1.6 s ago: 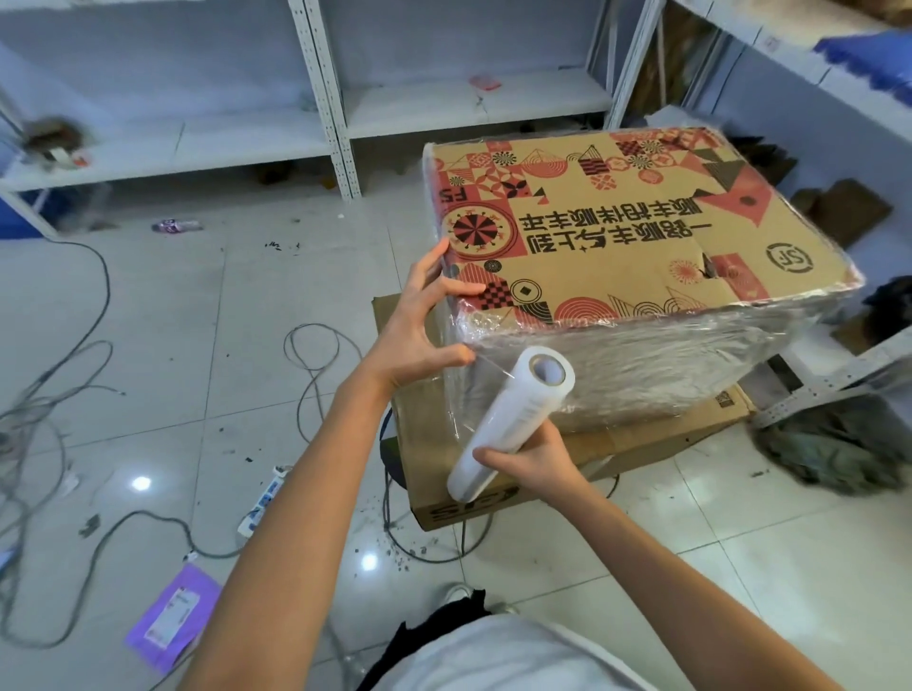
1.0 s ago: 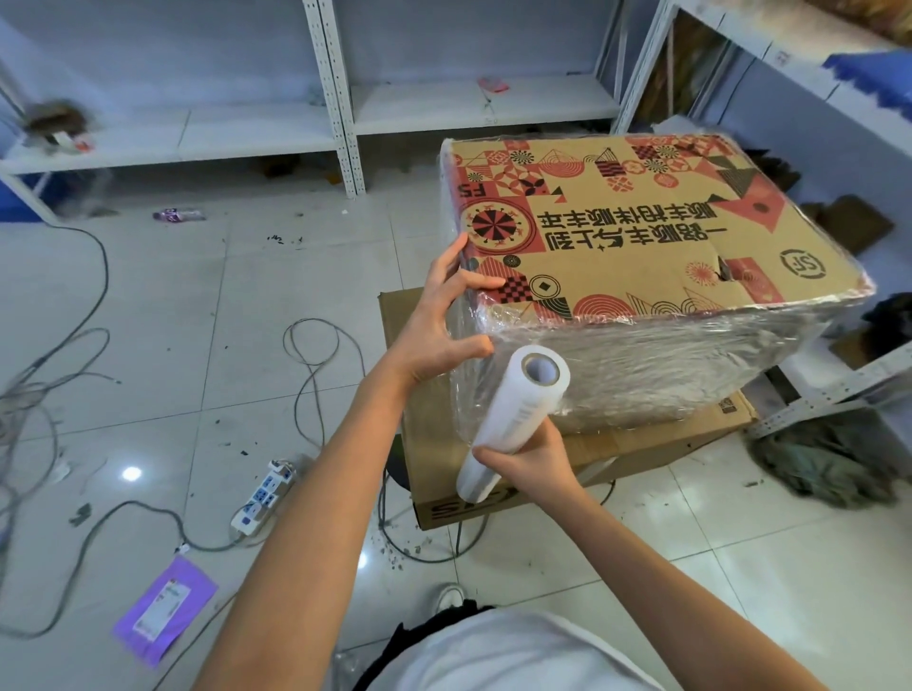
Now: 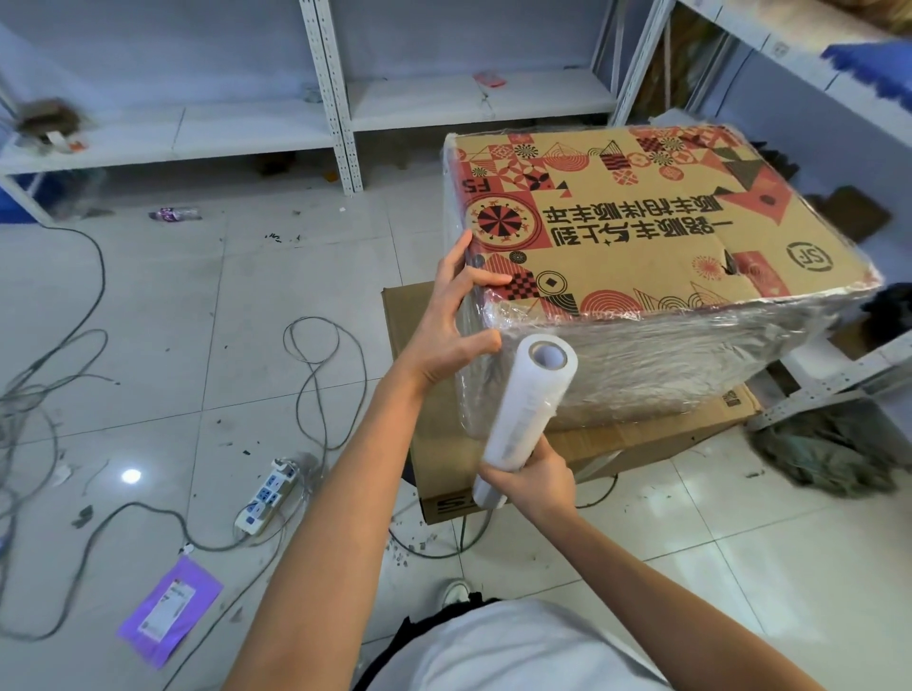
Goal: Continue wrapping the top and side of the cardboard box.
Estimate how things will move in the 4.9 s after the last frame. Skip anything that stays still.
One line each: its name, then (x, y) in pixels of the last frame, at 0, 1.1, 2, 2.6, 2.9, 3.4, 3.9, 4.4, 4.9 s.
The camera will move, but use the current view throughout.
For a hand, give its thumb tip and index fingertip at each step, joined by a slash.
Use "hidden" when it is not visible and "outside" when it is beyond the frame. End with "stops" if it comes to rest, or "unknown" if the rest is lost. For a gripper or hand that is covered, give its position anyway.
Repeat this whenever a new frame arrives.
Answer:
roll of clear stretch film: (522, 419) (547, 415) (553, 414) (587, 401) (573, 404) (583, 403) (577, 406) (591, 402) (623, 405)
left hand: (515, 333)/(513, 282) (516, 337)/(514, 279) (536, 351)/(522, 273) (552, 340)/(536, 265) (537, 339)/(530, 268) (547, 340)/(533, 269) (544, 338)/(527, 271) (549, 333)/(536, 265) (546, 333)/(527, 268)
right hand: (479, 465)/(510, 437) (519, 454)/(548, 409) (532, 455)/(564, 435) (558, 431)/(598, 418) (544, 449)/(573, 404) (559, 449)/(589, 400) (556, 459)/(587, 414) (572, 434)/(624, 383) (595, 372)/(618, 339)

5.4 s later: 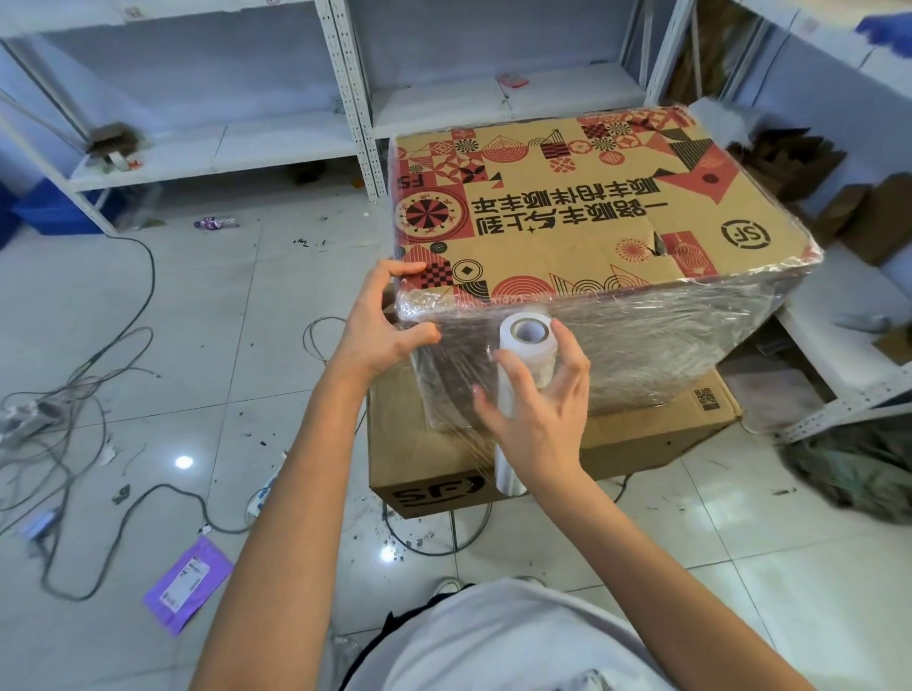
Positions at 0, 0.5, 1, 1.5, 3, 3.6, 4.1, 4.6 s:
left hand: (440, 331)/(425, 266) (441, 329)/(425, 262) (445, 327)/(427, 259) (522, 366)/(545, 317) (526, 360)/(522, 353) (537, 363)/(532, 362) (542, 349)/(534, 349) (539, 360)/(533, 351)
right hand: (483, 372)/(498, 347) (498, 364)/(500, 369) (519, 374)/(517, 368) (521, 372)/(521, 366) (650, 352)/(652, 357) (706, 313)/(703, 319) (677, 350)/(698, 340) (493, 427)/(512, 376)

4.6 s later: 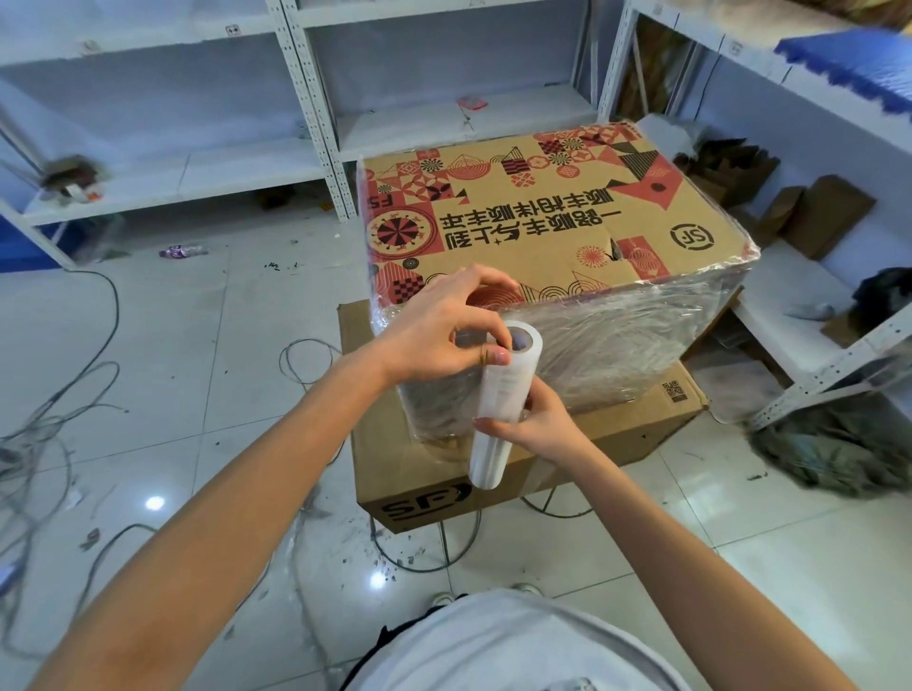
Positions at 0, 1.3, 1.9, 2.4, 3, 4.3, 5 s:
roll of clear stretch film: (502, 403) (511, 425) (529, 414) (566, 392) (550, 410) (601, 402) (601, 410)
left hand: (515, 352)/(509, 345) (530, 343)/(548, 325) (514, 323)/(518, 293) (504, 341)/(490, 322) (505, 345)/(515, 277) (532, 334)/(518, 308) (631, 288)/(625, 289)
right hand: (476, 424)/(491, 374) (488, 449)/(492, 408) (519, 440)/(519, 384) (527, 393)/(566, 349) (519, 443)/(530, 399) (574, 426)/(593, 386) (574, 433)/(578, 390)

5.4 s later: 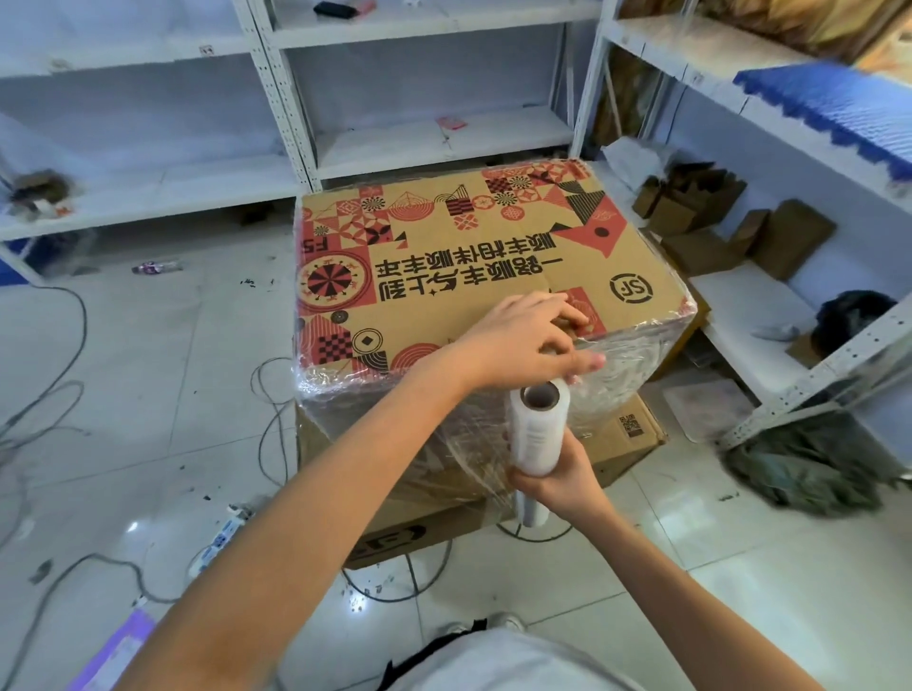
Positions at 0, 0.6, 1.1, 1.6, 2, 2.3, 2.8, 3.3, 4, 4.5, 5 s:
roll of clear stretch film: (536, 449) (537, 453) (547, 441) (541, 458) (542, 466) (543, 471) (549, 471) (577, 469) (586, 403) stops
left hand: (599, 356)/(576, 374) (556, 350)/(554, 322) (505, 409)/(546, 327) (495, 389)/(541, 322) (497, 374)/(545, 326) (565, 392)/(596, 369) (536, 355)/(555, 334) (544, 353)/(549, 349) (500, 375)/(532, 306) (493, 434)/(528, 430) (475, 427)/(526, 422)
right hand: (511, 471)/(520, 424) (500, 473)/(518, 431) (509, 461)/(533, 427) (503, 476)/(536, 440) (506, 483)/(545, 444) (503, 487)/(544, 451) (505, 483)/(541, 440) (533, 482)/(558, 447) (539, 403)/(600, 367) (556, 436)/(579, 386) (555, 435)/(568, 393)

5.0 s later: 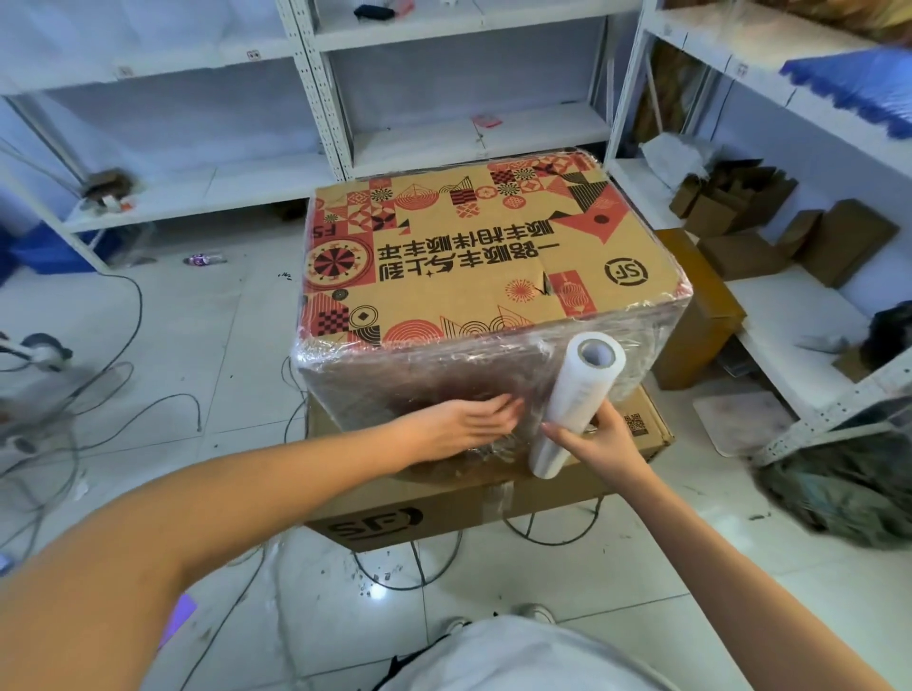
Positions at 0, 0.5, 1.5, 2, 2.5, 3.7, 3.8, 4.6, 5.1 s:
roll of clear stretch film: (573, 403) (584, 411) (600, 407) (616, 392) (615, 392) (636, 393) (648, 388) (654, 376) (651, 373)
left hand: (463, 419)/(515, 417) (469, 403)/(527, 395) (493, 384)/(546, 375) (459, 409)/(503, 414) (439, 456)/(501, 442) (495, 397)/(545, 383) (495, 396)/(537, 376) (522, 385)/(561, 369) (586, 365)/(608, 346)
right hand: (541, 432)/(560, 390) (549, 440)/(568, 397) (572, 434)/(598, 383) (583, 418)/(596, 376) (581, 420)/(589, 386) (605, 425)/(633, 370) (613, 413)/(650, 362) (628, 405)/(637, 367) (626, 400)/(642, 350)

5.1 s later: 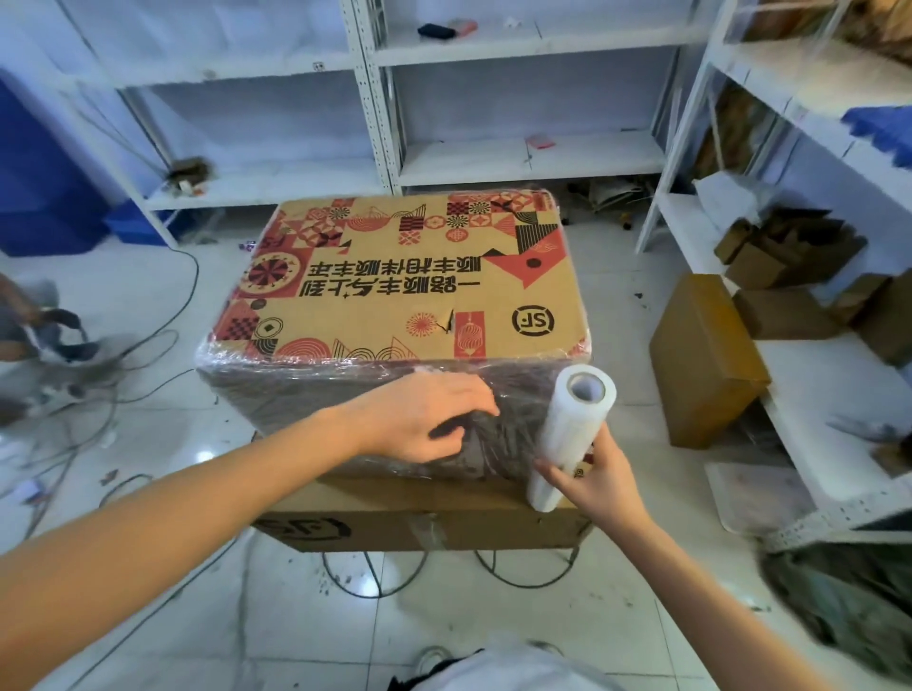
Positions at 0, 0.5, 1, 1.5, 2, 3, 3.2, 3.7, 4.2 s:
roll of clear stretch film: (567, 436) (558, 444) (581, 447) (595, 435) (592, 423) stops
left hand: (468, 419)/(500, 403) (486, 373)/(464, 325) (468, 344)/(461, 327) (466, 341)/(462, 328) (468, 345)/(464, 331) (465, 481)/(518, 469) (473, 478)/(524, 474) (443, 488)/(491, 477) (498, 508)/(530, 483)
right hand: (533, 460)/(566, 410) (531, 469)/(561, 414) (547, 461)/(579, 407) (560, 445)/(581, 394) (569, 426)/(575, 375) (575, 429)/(572, 377) (570, 425)/(571, 376) (581, 417)/(574, 371) (573, 426)/(575, 379)

